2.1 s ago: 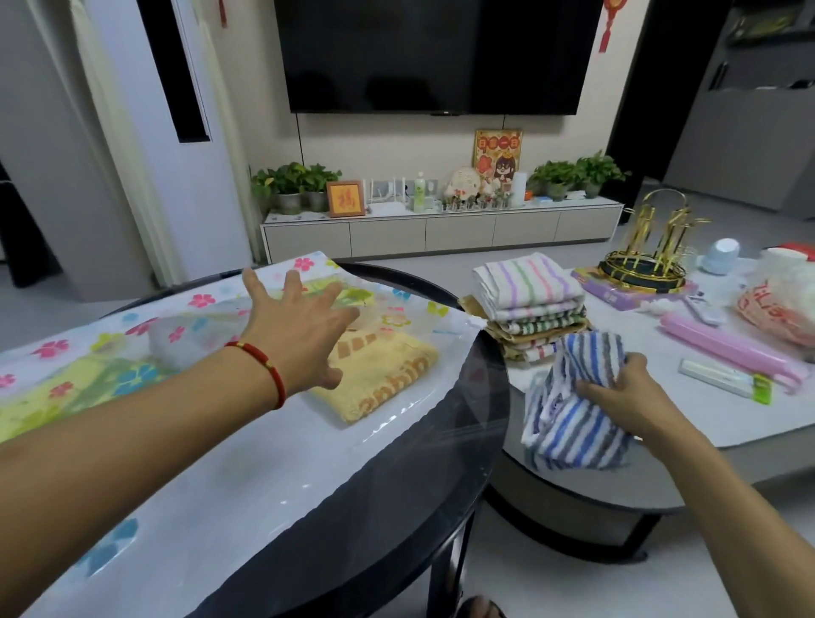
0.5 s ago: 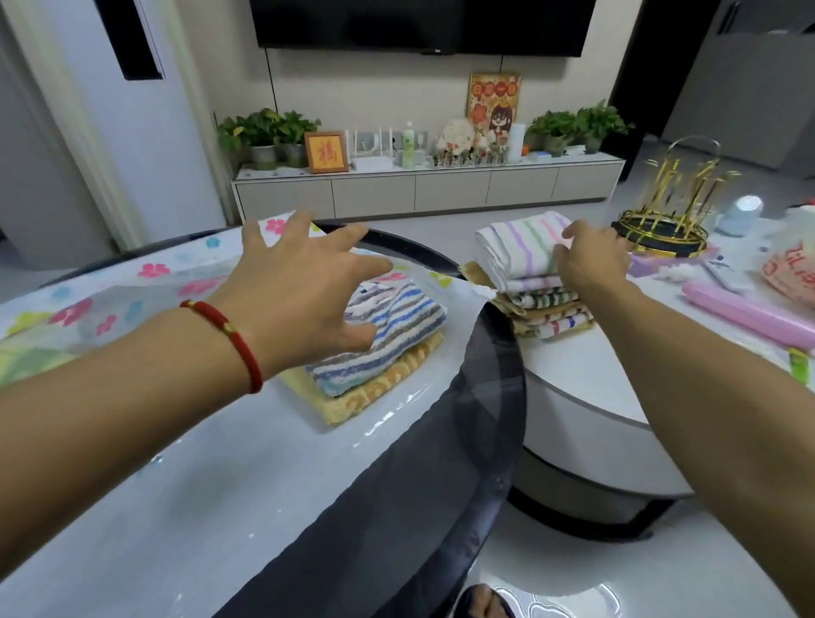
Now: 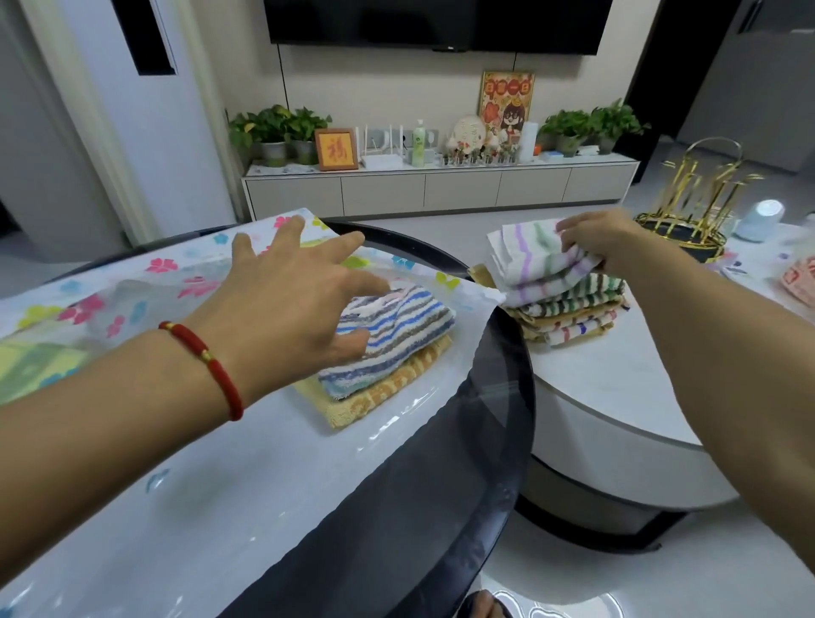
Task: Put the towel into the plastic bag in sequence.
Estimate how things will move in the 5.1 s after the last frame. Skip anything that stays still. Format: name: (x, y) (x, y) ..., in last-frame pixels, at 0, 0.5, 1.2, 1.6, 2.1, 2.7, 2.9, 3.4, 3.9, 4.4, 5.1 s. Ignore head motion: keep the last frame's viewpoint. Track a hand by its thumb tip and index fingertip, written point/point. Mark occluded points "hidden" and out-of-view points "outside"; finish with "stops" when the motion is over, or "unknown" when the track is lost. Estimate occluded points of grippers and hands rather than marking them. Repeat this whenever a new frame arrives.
floral plastic bag: (204, 382) outside outside outside (2, 489) (135, 398) (133, 396) (73, 437) outside outside (126, 401)
pastel striped white towel: (541, 259) (557, 290) (142, 412) (161, 453) (195, 499) stops
green striped towel: (570, 298) (570, 298) (570, 298) (570, 298) (570, 298) (546, 268) (541, 266) (571, 241) (338, 567) (151, 410) (198, 453)
tan towel with brown trim: (560, 319) (560, 319) (560, 319) (560, 319) (560, 319) (560, 319) (560, 319) (560, 319) (560, 319) (560, 319) (544, 277)
left hand: (374, 337)/(390, 276) (204, 445)/(240, 341) (87, 408)/(108, 221) (108, 429)/(129, 237) (273, 440)/(310, 308) (361, 382)/(401, 280) (342, 377)/(394, 283) (268, 415)/(325, 317) (68, 491)/(116, 296) outside/(56, 177) (327, 372)/(375, 287)
right hand: (570, 248)/(558, 240) (604, 286)/(568, 220) (157, 442)/(188, 380) (140, 525)/(213, 419) (409, 444)/(397, 372) (575, 271)/(572, 267) (573, 278)/(563, 257) (590, 243)/(564, 192) (414, 483)/(372, 365) (179, 431)/(211, 386) (569, 303)/(558, 290)

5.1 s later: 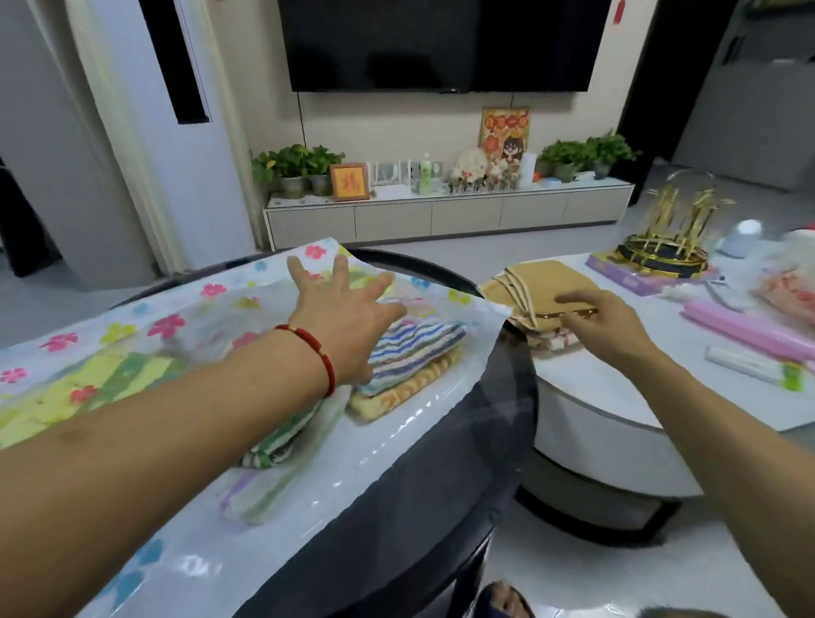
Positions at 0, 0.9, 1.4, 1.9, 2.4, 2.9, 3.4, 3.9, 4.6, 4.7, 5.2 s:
floral plastic bag: (223, 389) (264, 355) (128, 439) (115, 453) (128, 442) (176, 420) (280, 369) (305, 349) (125, 439) (137, 431) (167, 404)
tan towel with brown trim: (541, 292) (548, 297) (514, 430) (18, 489) (50, 511) (91, 563) stops
white towel with red and blue stripes: (554, 339) (554, 339) (554, 339) (554, 339) (554, 339) (554, 339) (544, 306) (548, 306) (509, 457) (426, 441) (364, 327)
left hand: (370, 368)/(406, 301) (396, 374)/(410, 330) (222, 481)/(251, 400) (39, 492)/(132, 326) (76, 475)/(150, 312) (307, 396)/(340, 324) (415, 368)/(441, 316) (414, 370)/(421, 340) (308, 347)/(328, 270) (308, 329)/(321, 250) (337, 344)/(348, 277)
right hand: (563, 313)/(554, 303) (578, 296)/(560, 272) (572, 364)/(538, 313) (187, 398)/(162, 346) (105, 537)/(107, 468) (496, 361)/(480, 359) (558, 314)/(563, 296) (569, 311)/(561, 287) (532, 393)/(490, 360) (448, 385)/(410, 350) (413, 361)/(390, 338)

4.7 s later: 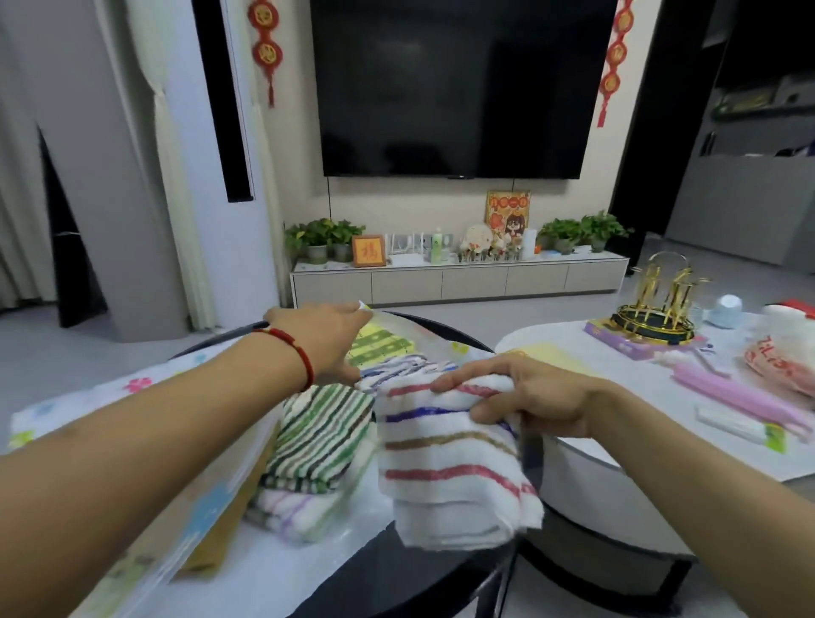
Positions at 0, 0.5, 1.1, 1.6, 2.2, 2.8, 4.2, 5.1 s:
floral plastic bag: (236, 446) (256, 427) (327, 405) (355, 384) (279, 412) (223, 447) (358, 386) (257, 448)
white towel with red and blue stripes: (455, 456) (399, 374) hidden hidden (379, 392) stops
yellow lettered towel: (550, 358) (550, 358) (545, 365) (542, 363) (574, 383) (324, 415) (329, 392) (329, 392)
yellow lettered towel: hidden (547, 389) (547, 389) (547, 389) (547, 389) (547, 389) (547, 373) (589, 433)
left hand: (363, 373)/(372, 314) (382, 386)/(390, 335) (456, 391)/(474, 363) (461, 388)/(485, 358) (376, 400)/(406, 372) (252, 350)/(309, 278) (442, 386)/(470, 346) (327, 402)/(350, 369)
right hand: (469, 416)/(440, 390) (436, 404)/(418, 385) (566, 379)/(566, 382) (548, 373)/(553, 367) (595, 375)/(568, 354) (377, 394)/(352, 364) (566, 381)/(580, 374) (605, 419)/(584, 396)

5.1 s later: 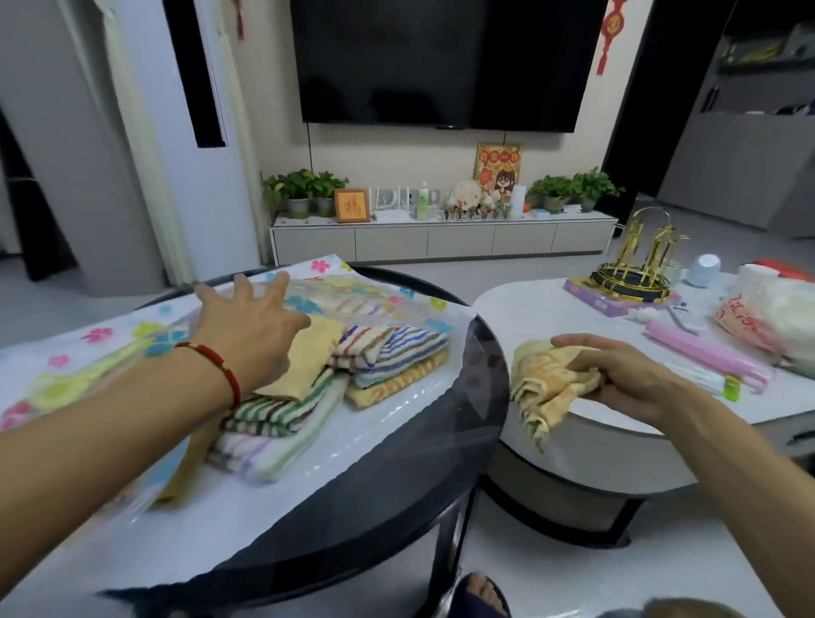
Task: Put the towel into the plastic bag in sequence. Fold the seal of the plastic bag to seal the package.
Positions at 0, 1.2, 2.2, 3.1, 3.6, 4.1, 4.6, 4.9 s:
floral plastic bag: (210, 395) (189, 381) (190, 364) (257, 382) (249, 393) (284, 386) stops
blue striped towel: (405, 353) (405, 353) (364, 349) (388, 395) stops
yellow lettered towel: (550, 382) (196, 338) stops
left hand: (284, 350)/(311, 318) (247, 418)/(275, 317) (233, 420)/(244, 326) (266, 477)/(285, 411) (460, 455)/(461, 425) (492, 434)/(507, 424) (508, 428)/(513, 437) (518, 433)/(513, 431)
right hand: (568, 370)/(549, 348) (222, 451)/(227, 379) (327, 410)/(313, 384) (347, 506)/(343, 471) (515, 401)/(513, 410) (519, 424)/(515, 429) stops

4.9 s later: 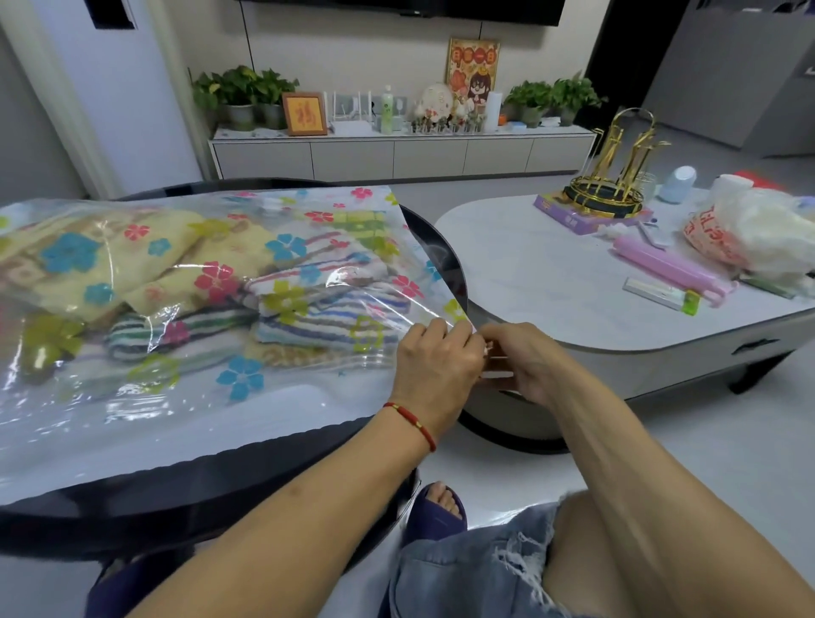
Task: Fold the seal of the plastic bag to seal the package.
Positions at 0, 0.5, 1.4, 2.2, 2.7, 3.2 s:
floral plastic bag: (197, 312) (204, 310) (166, 311) (154, 319) (164, 309) (165, 316)
left hand: (470, 354)/(465, 352) (425, 363)/(412, 368) (290, 395)/(301, 382) (88, 427)/(108, 408) outside outside
right hand: (475, 348)/(463, 348) (478, 344)/(489, 356) (405, 404)/(361, 356) (188, 426)/(151, 399) (203, 419)/(186, 390) (136, 469)/(72, 447)

